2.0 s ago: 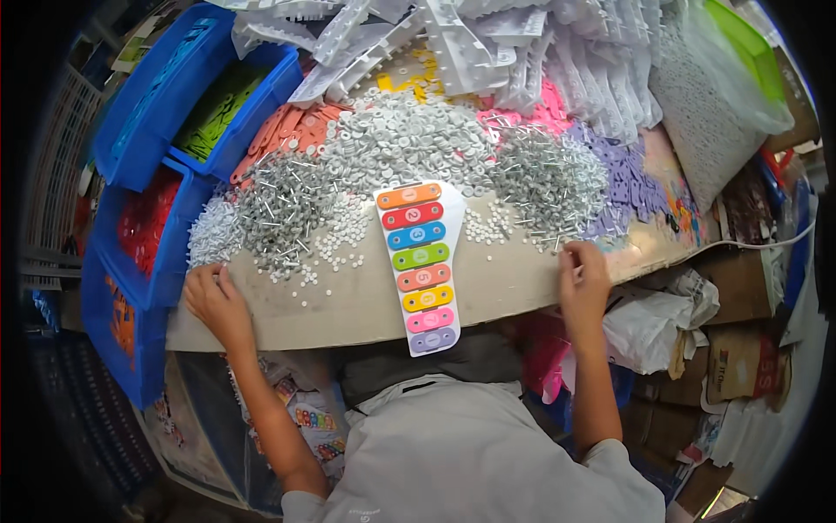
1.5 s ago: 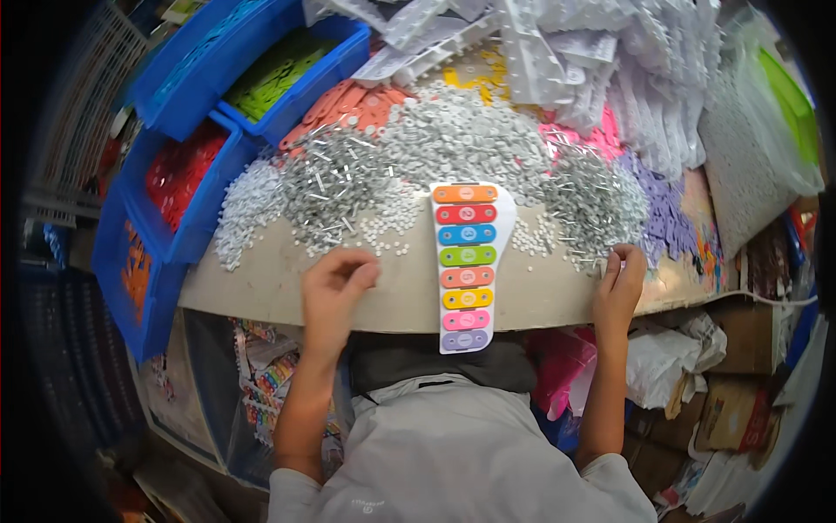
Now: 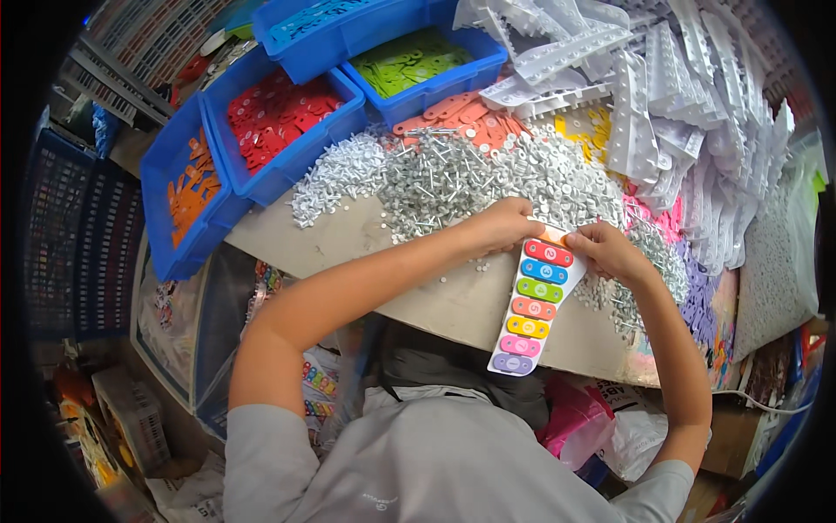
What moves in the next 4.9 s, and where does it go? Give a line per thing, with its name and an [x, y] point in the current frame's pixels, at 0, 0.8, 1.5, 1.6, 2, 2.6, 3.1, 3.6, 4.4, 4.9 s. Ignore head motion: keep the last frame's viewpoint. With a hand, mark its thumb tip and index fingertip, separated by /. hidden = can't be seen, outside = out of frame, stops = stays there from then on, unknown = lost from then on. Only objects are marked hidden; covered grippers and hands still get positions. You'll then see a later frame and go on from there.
left hand: [544, 227]/[527, 231] [370, 182]/[369, 177] [493, 256]/[496, 249] [510, 250]/[515, 247] [531, 241]/[528, 242] [538, 249]/[515, 242] [544, 249]/[529, 235] [397, 199]/[395, 197] [358, 194]/[350, 196] [454, 252]/[457, 241]
right hand: [565, 238]/[571, 257] [651, 337]/[654, 334] [594, 278]/[597, 276] [582, 269]/[584, 267] [575, 262]/[581, 261] [566, 256]/[585, 250] [564, 254]/[572, 248] [666, 324]/[668, 325] [650, 344]/[653, 343] [654, 336]/[652, 343]

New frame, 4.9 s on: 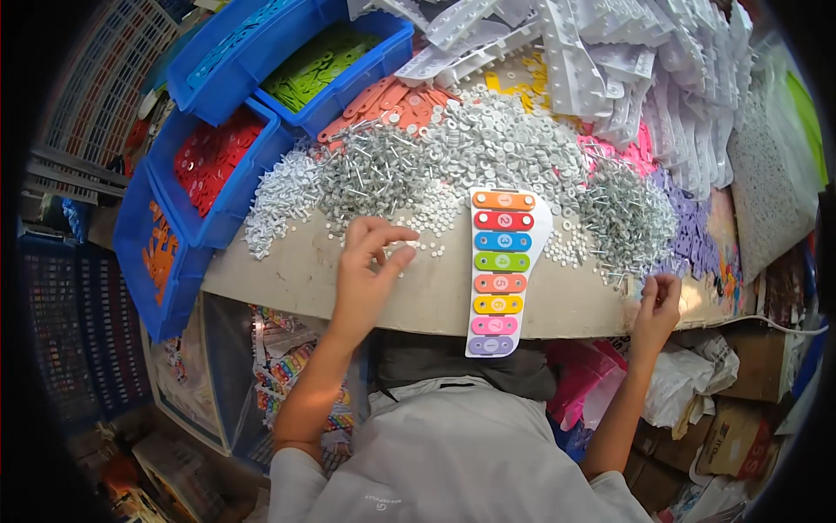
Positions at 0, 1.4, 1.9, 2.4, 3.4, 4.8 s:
left hand: [402, 245]/[403, 233] [497, 237]/[476, 219] [489, 244]/[470, 218] [301, 222]/[299, 217] [421, 283]/[425, 273] [498, 256]/[481, 234]
right hand: [649, 278]/[649, 286] [521, 238]/[541, 210] [540, 235]/[554, 203] [654, 277]/[657, 274] [640, 273]/[642, 275] [528, 259]/[539, 268]

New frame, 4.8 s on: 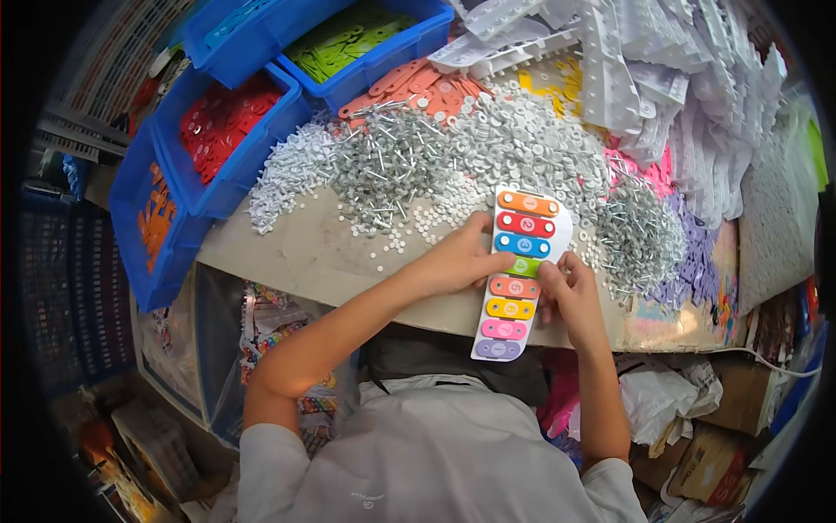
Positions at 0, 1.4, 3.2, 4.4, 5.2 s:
left hand: [513, 258]/[496, 232] [307, 174]/[309, 168] [527, 288]/[509, 247] [336, 168]/[334, 162] [474, 313]/[478, 307]
right hand: [541, 265]/[550, 275] [625, 295]/[627, 293] [532, 286]/[536, 285] [650, 290]/[653, 291] [538, 317]/[539, 328]

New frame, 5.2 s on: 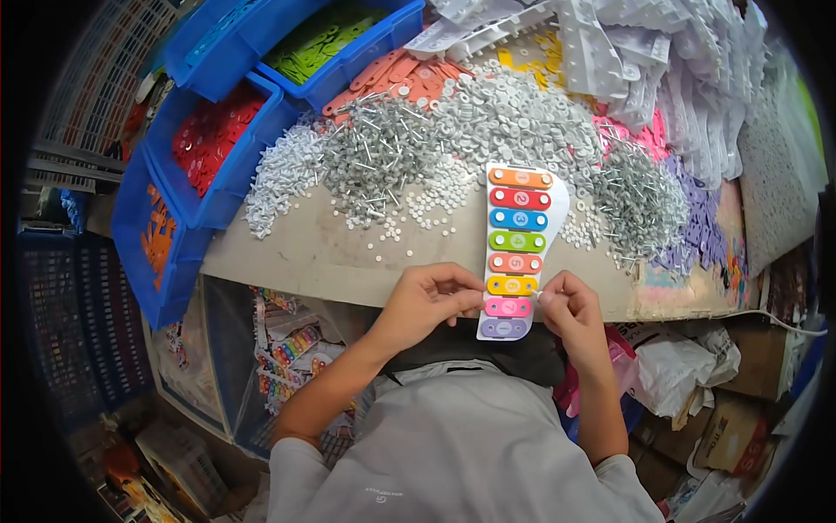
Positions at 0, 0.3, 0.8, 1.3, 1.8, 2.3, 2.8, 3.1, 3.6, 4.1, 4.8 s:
left hand: [477, 295]/[482, 289] [493, 290]/[497, 284] [508, 285]/[488, 248] [509, 286]/[492, 246] [302, 189]/[295, 183] [314, 206]/[311, 207] [463, 304]/[465, 297] [480, 307]/[487, 302] [491, 309]/[492, 304] [500, 309]/[489, 272] [473, 293]/[465, 263]
right hand: [543, 293]/[545, 304] [536, 290]/[540, 297] [534, 288]/[537, 277] [531, 282]/[530, 274] [562, 273]/[557, 275] [663, 272]/[664, 269] [658, 258]/[662, 255] [662, 262]/[662, 258] [543, 314]/[543, 311] [531, 308]/[532, 310] [602, 281]/[603, 282]

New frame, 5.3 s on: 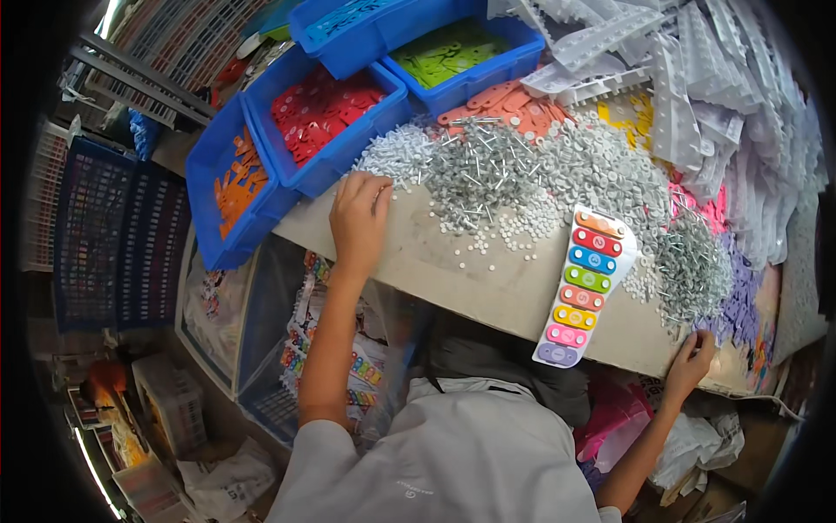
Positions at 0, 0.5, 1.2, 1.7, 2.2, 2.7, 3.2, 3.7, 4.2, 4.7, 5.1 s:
toy xylophone with rainbow keys: [584, 288] [584, 288] [581, 287] [599, 284] [489, 298] [352, 337] [392, 341] hidden hidden hidden hidden
white plastic xylophone base: [606, 35] [606, 35] [606, 35] [606, 35] [606, 35] [606, 35] [606, 35] [606, 35] [617, 38] [641, 16] [566, 371]
left hand: [389, 190]/[386, 186] [419, 206]/[415, 197] [542, 354]/[542, 322] [564, 352]/[558, 331] [512, 403]/[486, 319] [370, 356]/[348, 348] [399, 362]/[388, 360] [404, 275]/[405, 270] [524, 282]/[528, 275] [506, 278]/[507, 265] [525, 346]/[531, 297]
right hand: [693, 336]/[696, 335] [612, 355]/[611, 351] [574, 362]/[582, 354] [581, 351]/[583, 333] [529, 387]/[534, 376] [492, 361]/[482, 346] [499, 357]/[497, 343] [559, 312]/[562, 306] [593, 71]/[598, 54] [639, 70]/[655, 43] [590, 369]/[559, 335]

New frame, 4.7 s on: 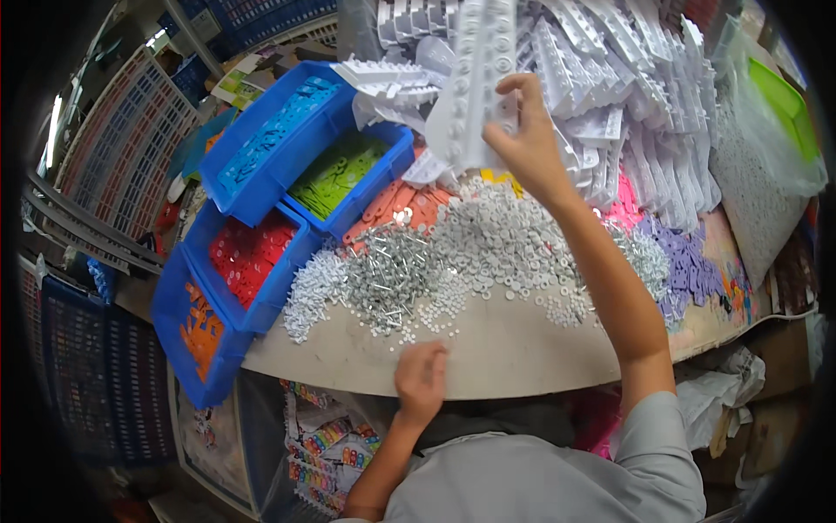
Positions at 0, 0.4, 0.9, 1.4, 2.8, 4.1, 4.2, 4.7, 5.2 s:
white plastic xylophone base: [475, 81] [512, 417] [499, 340] stops
left hand: [441, 356]/[438, 346] [474, 407]/[466, 365] [487, 361]/[478, 341] [452, 330]/[446, 312] [495, 288]/[491, 282] [409, 309]/[408, 300] [419, 315]/[420, 305] [480, 327]/[476, 316] [499, 323]/[490, 317]
right hand: [491, 131]/[499, 96] [539, 405]/[499, 389] [589, 309]/[587, 296] [586, 312]/[586, 304] [516, 285]/[504, 272] [601, 311]/[602, 307] [602, 309]/[602, 305] [522, 309]/[516, 296] [513, 317]/[507, 309]

